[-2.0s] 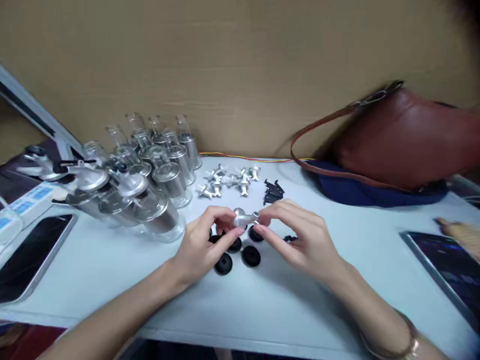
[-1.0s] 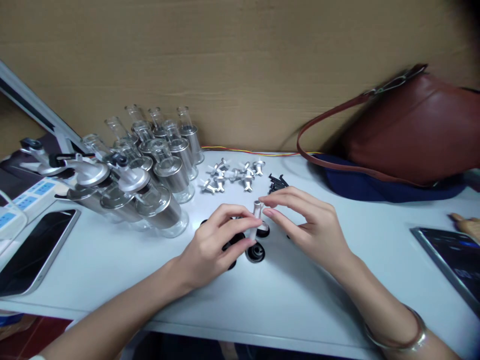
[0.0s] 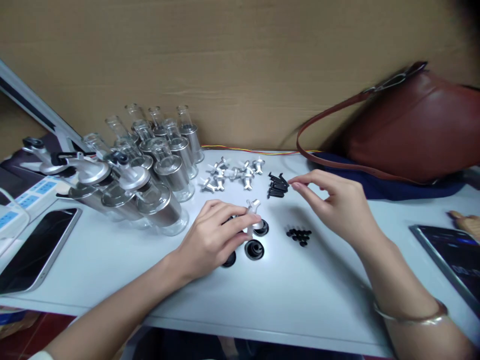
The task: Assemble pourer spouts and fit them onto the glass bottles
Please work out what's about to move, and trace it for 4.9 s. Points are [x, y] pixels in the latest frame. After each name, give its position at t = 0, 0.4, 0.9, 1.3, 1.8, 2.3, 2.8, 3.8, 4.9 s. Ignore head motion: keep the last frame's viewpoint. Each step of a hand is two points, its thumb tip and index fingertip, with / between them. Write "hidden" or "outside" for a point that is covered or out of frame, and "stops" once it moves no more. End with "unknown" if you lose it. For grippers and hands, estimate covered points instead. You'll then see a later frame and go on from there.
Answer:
silver pourer spout: [252, 214] [247, 211] [245, 210] [246, 210] [246, 211] [246, 210] [247, 210] [248, 214] [253, 224]
small black spout cap: hidden hidden hidden hidden hidden hidden hidden [286, 220] [268, 216]
left hand: [249, 233]/[258, 223] [238, 223]/[253, 221] [238, 221]/[250, 214] [241, 223]/[251, 214] [241, 223]/[251, 214] [242, 224]/[251, 214] [242, 223]/[252, 215] [242, 228]/[255, 219] [237, 235]/[258, 227]
right hand: [294, 186]/[289, 189] [286, 198]/[282, 199] [286, 201]/[282, 203] [287, 199]/[280, 202] [286, 200]/[279, 201] [290, 200]/[286, 203] [287, 196]/[283, 199] [284, 217]/[286, 224] [270, 217]/[269, 221]

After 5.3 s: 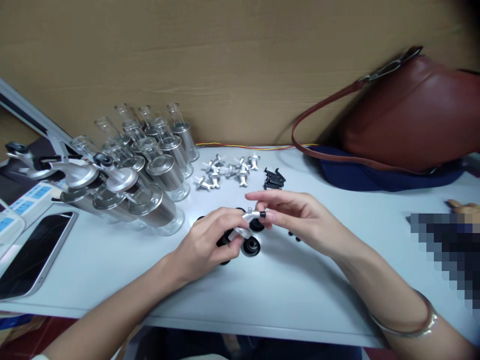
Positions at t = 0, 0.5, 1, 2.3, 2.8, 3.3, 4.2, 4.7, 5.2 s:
silver pourer spout: [247, 222] [256, 226] [258, 228] [249, 220] stops
small black spout cap: [263, 214] [272, 221] [274, 224] [262, 213] [261, 209] stops
left hand: [235, 232]/[249, 229] [255, 253]/[257, 236] [257, 257]/[257, 240] [247, 241]/[254, 228] [249, 249]/[251, 219] [250, 248]/[255, 220] [242, 237]/[245, 226] [251, 251]/[243, 219] [253, 252]/[245, 222]
right hand: [260, 214]/[243, 201] [275, 223]/[251, 219] [272, 222]/[257, 223] [260, 208]/[276, 231] [262, 210]/[257, 213] [263, 209]/[256, 216] [264, 212]/[284, 236] [263, 207]/[258, 213] [262, 210]/[259, 218]

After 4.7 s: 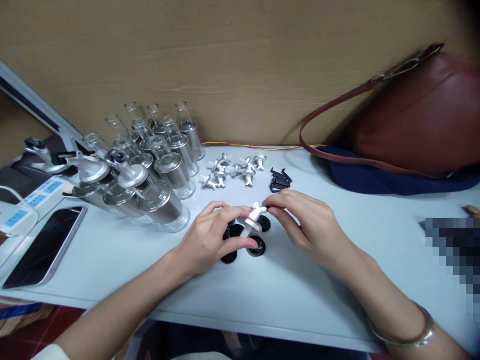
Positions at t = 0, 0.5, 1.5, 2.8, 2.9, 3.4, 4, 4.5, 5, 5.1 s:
silver pourer spout: [253, 220] [254, 220] [253, 222] [254, 222] [254, 222] [252, 219] [246, 208] [251, 211] [250, 215] [251, 216]
small black spout cap: [269, 208] [269, 208] hidden [267, 210] [268, 210] [267, 219] [263, 215] [266, 210] [269, 206] [269, 206]
left hand: [259, 250]/[251, 218] [260, 251]/[253, 221] [262, 255]/[255, 219] [261, 255]/[256, 222] [260, 252]/[255, 224] [243, 228]/[252, 229] [236, 208]/[234, 190] [238, 219]/[254, 203] [244, 224]/[253, 205] [246, 227]/[256, 212]
right hand: [271, 207]/[266, 213] [270, 209]/[266, 218] [268, 208]/[263, 216] [271, 208]/[263, 217] [273, 208]/[264, 218] [263, 214]/[283, 241] [263, 216]/[256, 222] [267, 212]/[271, 229] [271, 205]/[269, 215] [270, 206]/[269, 216]

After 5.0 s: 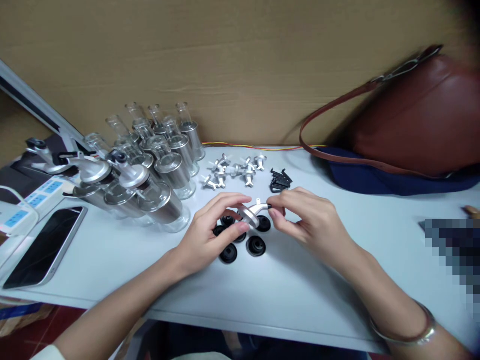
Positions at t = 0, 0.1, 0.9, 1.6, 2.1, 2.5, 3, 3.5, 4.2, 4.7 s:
silver pourer spout: [251, 215] [252, 216] [257, 216] [259, 214] [280, 193] [288, 182] [290, 182] [287, 195] [264, 213] [260, 211]
small black spout cap: [269, 206] [270, 206] [273, 205] [276, 205] [304, 190] [311, 180] [312, 180] [307, 201] [284, 216] hidden
black ribbed rubber stopper: hidden hidden hidden hidden [228, 219] [228, 219] [229, 218] [243, 212] [247, 212] [244, 210]
left hand: [244, 224]/[254, 206] [247, 227]/[256, 212] [253, 241]/[265, 214] [245, 230]/[264, 210] [226, 210]/[242, 196] [222, 209]/[233, 209] [223, 217]/[226, 223] [233, 203]/[229, 210] [241, 205]/[236, 215] [240, 204]/[235, 214]
right hand: [272, 206]/[269, 215] [271, 206]/[270, 216] [272, 203]/[279, 222] [262, 208]/[259, 215] [284, 193]/[278, 191] [297, 182]/[289, 181] [299, 182]/[292, 180] [288, 200]/[295, 200] [269, 216]/[268, 219] [264, 217]/[266, 218]

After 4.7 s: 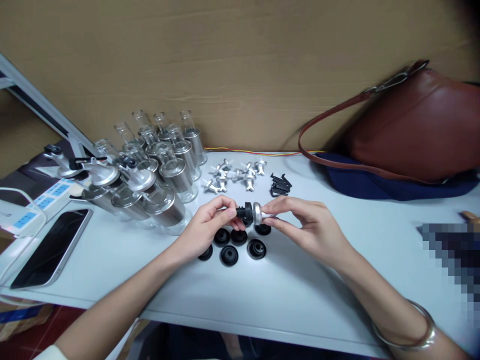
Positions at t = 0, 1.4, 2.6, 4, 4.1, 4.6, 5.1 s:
silver pourer spout: [260, 214] [255, 225] [256, 226] [250, 215] [250, 217] [253, 225] [253, 226]
black ribbed rubber stopper: [245, 213] [245, 222] [245, 226] [249, 223] [250, 225] [253, 233] [253, 234]
left hand: [241, 207]/[236, 217] [244, 213]/[234, 221] [247, 231]/[250, 226] [249, 231]/[236, 213] [251, 235]/[235, 218] [249, 245]/[231, 231] [250, 246]/[230, 232]
right hand: [264, 220]/[266, 221] [252, 226]/[259, 232] [256, 226]/[258, 230] [255, 227]/[247, 215] [256, 231]/[247, 220] [262, 242]/[247, 231] [264, 244]/[249, 234]

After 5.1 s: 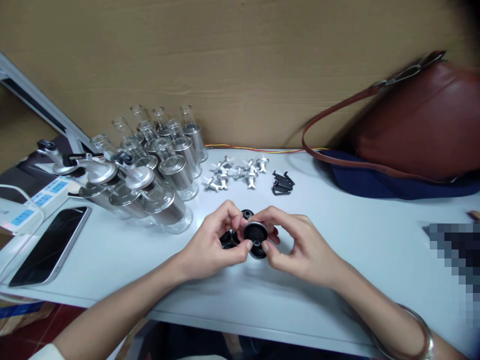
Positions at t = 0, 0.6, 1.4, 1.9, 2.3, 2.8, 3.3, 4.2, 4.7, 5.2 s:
silver pourer spout: [256, 225] [251, 217] [250, 210] [248, 208] [251, 213] [259, 219] [262, 222] [254, 217] [252, 210] [252, 211]
small black spout cap: hidden hidden [243, 196] [240, 192] [248, 195] [258, 203] [261, 203] [246, 199] [242, 198] [242, 199]
black ribbed rubber stopper: [256, 234] [251, 227] [252, 225] [247, 221] [248, 226] [255, 232] [256, 237] [253, 232] [253, 223] [256, 222]
black plastic lever: [281, 192] [281, 192] [281, 192] [280, 192] [279, 194] [271, 204] [269, 208] [256, 205] [253, 202] hidden
left hand: [253, 246]/[231, 231] [247, 235]/[234, 220] [254, 233]/[254, 214] [250, 229]/[254, 211] [250, 230]/[260, 218] [253, 237]/[265, 230] [255, 241]/[268, 230] [255, 239]/[256, 218] [254, 232]/[253, 211] [248, 231]/[260, 207]
right hand: [266, 244]/[251, 233] [258, 236]/[253, 224] [258, 227]/[258, 220] [288, 199]/[284, 194] [283, 196]/[280, 198] [275, 207]/[274, 206] [272, 209]/[272, 210] [260, 228]/[261, 222] [258, 226]/[261, 209] [264, 226]/[257, 214]

